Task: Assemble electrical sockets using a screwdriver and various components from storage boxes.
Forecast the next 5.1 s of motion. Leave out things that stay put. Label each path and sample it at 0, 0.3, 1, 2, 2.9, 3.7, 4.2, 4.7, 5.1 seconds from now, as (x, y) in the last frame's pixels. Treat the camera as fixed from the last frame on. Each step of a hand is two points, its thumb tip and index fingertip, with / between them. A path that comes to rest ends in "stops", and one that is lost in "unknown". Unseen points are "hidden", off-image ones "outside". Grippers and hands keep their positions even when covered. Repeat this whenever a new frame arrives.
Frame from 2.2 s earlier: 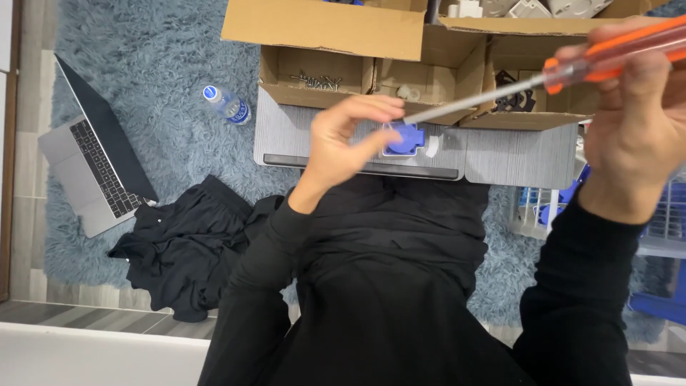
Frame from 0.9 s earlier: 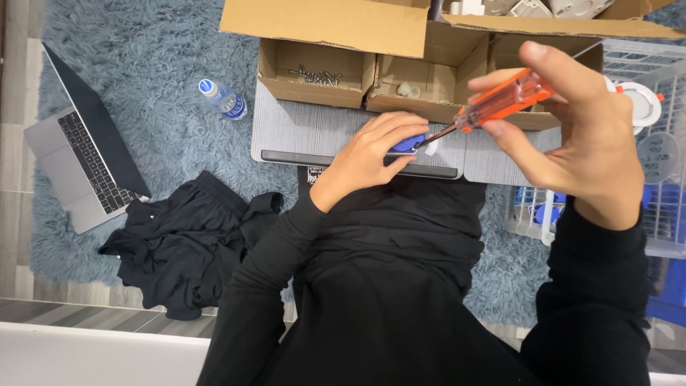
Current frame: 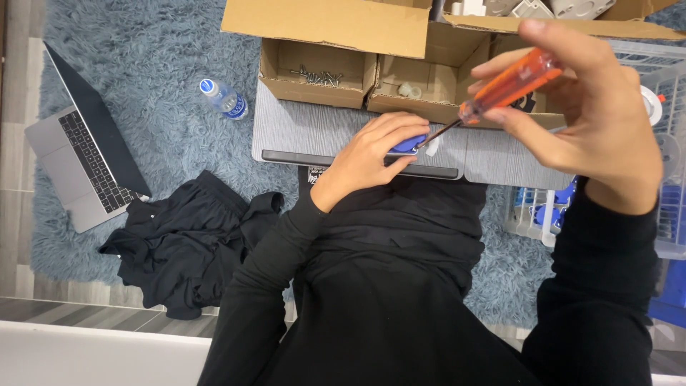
orange-handled screwdriver: (489, 100) (493, 95) (492, 101) (484, 103) (484, 105) (480, 104) (478, 103) (475, 112) (473, 113)
right hand: (487, 113)/(523, 30) (463, 104)/(533, 31) (469, 118)/(528, 34) (454, 114)/(521, 41) (449, 116)/(512, 48) (455, 118)/(501, 49) (468, 118)/(494, 42) (443, 116)/(493, 60) (481, 124)/(484, 57)

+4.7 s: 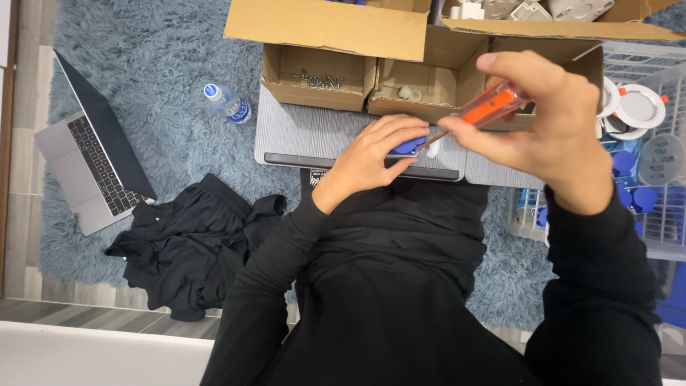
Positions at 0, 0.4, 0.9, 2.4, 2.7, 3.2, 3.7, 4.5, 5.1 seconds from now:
orange-handled screwdriver: (473, 115) (470, 116) (468, 114) (402, 64) (418, 67) (439, 68) (450, 66) (491, 58) (514, 63)
small metal screw: hidden hidden hidden (330, 64) (332, 64) (334, 62) (334, 62) (349, 54) (350, 63)
left hand: (417, 158)/(427, 131) (416, 158)/(426, 131) (417, 158)/(427, 131) (427, 163)/(423, 124) (417, 154)/(407, 122) (325, 80)/(314, 57) (331, 71)/(330, 64) (324, 62)/(331, 57) (336, 70)/(342, 67)
right hand: (442, 119)/(490, 63) (479, 127)/(479, 61) (436, 128)/(482, 69) (406, 74)/(432, 43) (428, 77)/(469, 48) (452, 77)/(504, 55) (472, 75)/(532, 56) (521, 61)/(593, 40) (554, 66)/(634, 40)

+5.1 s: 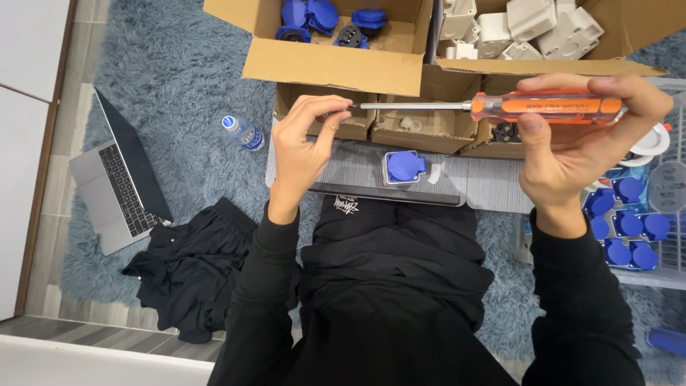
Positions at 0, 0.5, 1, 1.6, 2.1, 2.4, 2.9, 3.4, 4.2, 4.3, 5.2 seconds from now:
orange-handled screwdriver: (495, 107) (499, 112) (513, 122) (496, 98) (468, 104) stops
small metal screw: (354, 106) (360, 112) (381, 142) (426, 151) stops
left hand: (343, 110)/(347, 107) (351, 113)/(355, 114) (377, 145)/(379, 143) (422, 190)/(407, 148) (416, 188)/(406, 149) stops
right hand: (529, 109)/(595, 89) (537, 118)/(599, 94) (535, 117)/(611, 76) (496, 93)/(548, 35) (466, 114)/(486, 45) (446, 110)/(487, 42) (488, 105)/(481, 32) (439, 109)/(488, 38) (451, 108)/(493, 44) (446, 107)/(497, 45) (435, 113)/(480, 48)

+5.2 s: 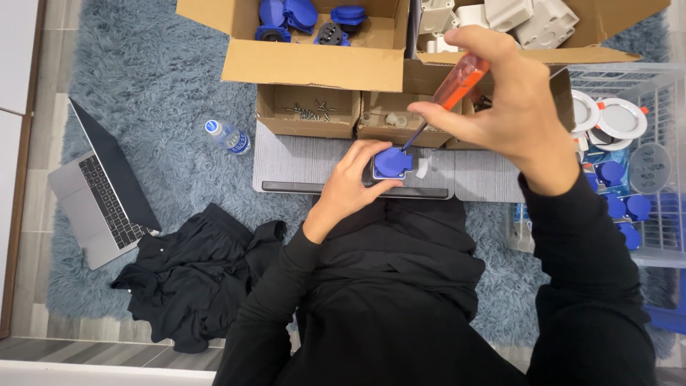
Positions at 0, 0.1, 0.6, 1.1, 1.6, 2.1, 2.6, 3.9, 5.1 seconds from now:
orange-handled screwdriver: (447, 98) (445, 100) (438, 102) (444, 104) (437, 99) (439, 100) (439, 102) (435, 106) (373, 97)
right hand: (414, 109)/(453, 41) (409, 115)/(457, 44) (429, 119)/(432, 49) (401, 119)/(455, 53) (439, 111)/(435, 44) (412, 108)/(438, 53) (415, 109)/(432, 55) (431, 124)/(432, 63) (378, 106)/(383, 79)

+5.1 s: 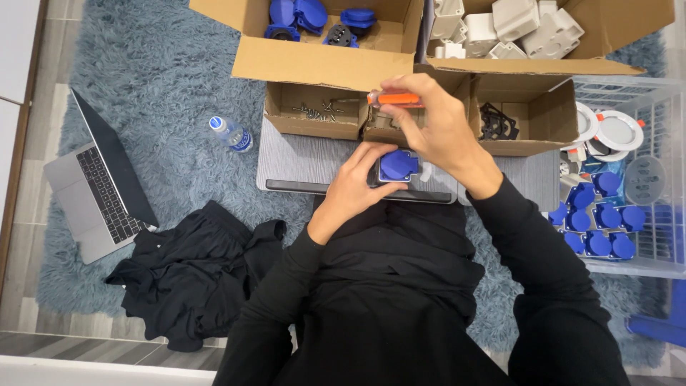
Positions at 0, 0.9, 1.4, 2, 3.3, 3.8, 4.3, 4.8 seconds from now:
orange-handled screwdriver: (382, 100) (426, 104) (455, 110) (469, 120) (502, 133) (500, 136) (490, 143) (483, 151)
small metal screw: (332, 102) (347, 100) (342, 103) (341, 127) (413, 177) (418, 176) (415, 180) (413, 180)
left hand: (406, 186)/(396, 148) (403, 183)/(389, 143) (338, 126)/(327, 103) (340, 131)/(343, 123) (387, 192)/(405, 159) (402, 186)/(405, 150) (418, 192)/(397, 160) (416, 191)/(395, 161)
right hand: (386, 108)/(393, 81) (434, 110)/(467, 91) (480, 118)/(525, 100) (503, 123)/(549, 99) (517, 125)/(577, 76) (511, 133)/(568, 87) (498, 139)/(545, 91) (483, 160)/(530, 103)

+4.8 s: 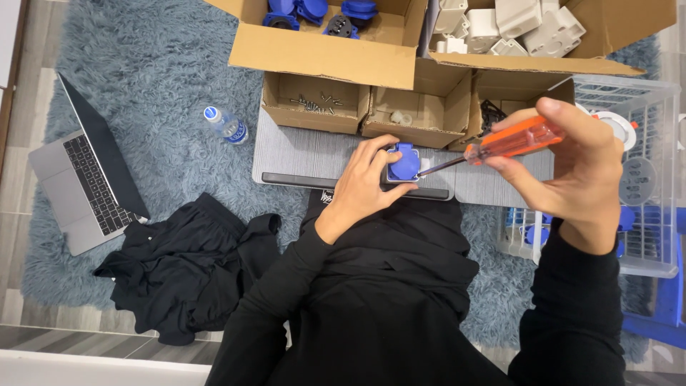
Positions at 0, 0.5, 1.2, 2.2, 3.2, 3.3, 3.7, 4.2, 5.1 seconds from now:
right hand: (488, 158)/(540, 101) (463, 171)/(541, 104) (475, 163)/(529, 106) (475, 166)/(522, 106) (485, 167)/(512, 100) (474, 162)/(516, 99) (480, 156)/(516, 101) (461, 157)/(517, 102) (459, 156)/(512, 111)

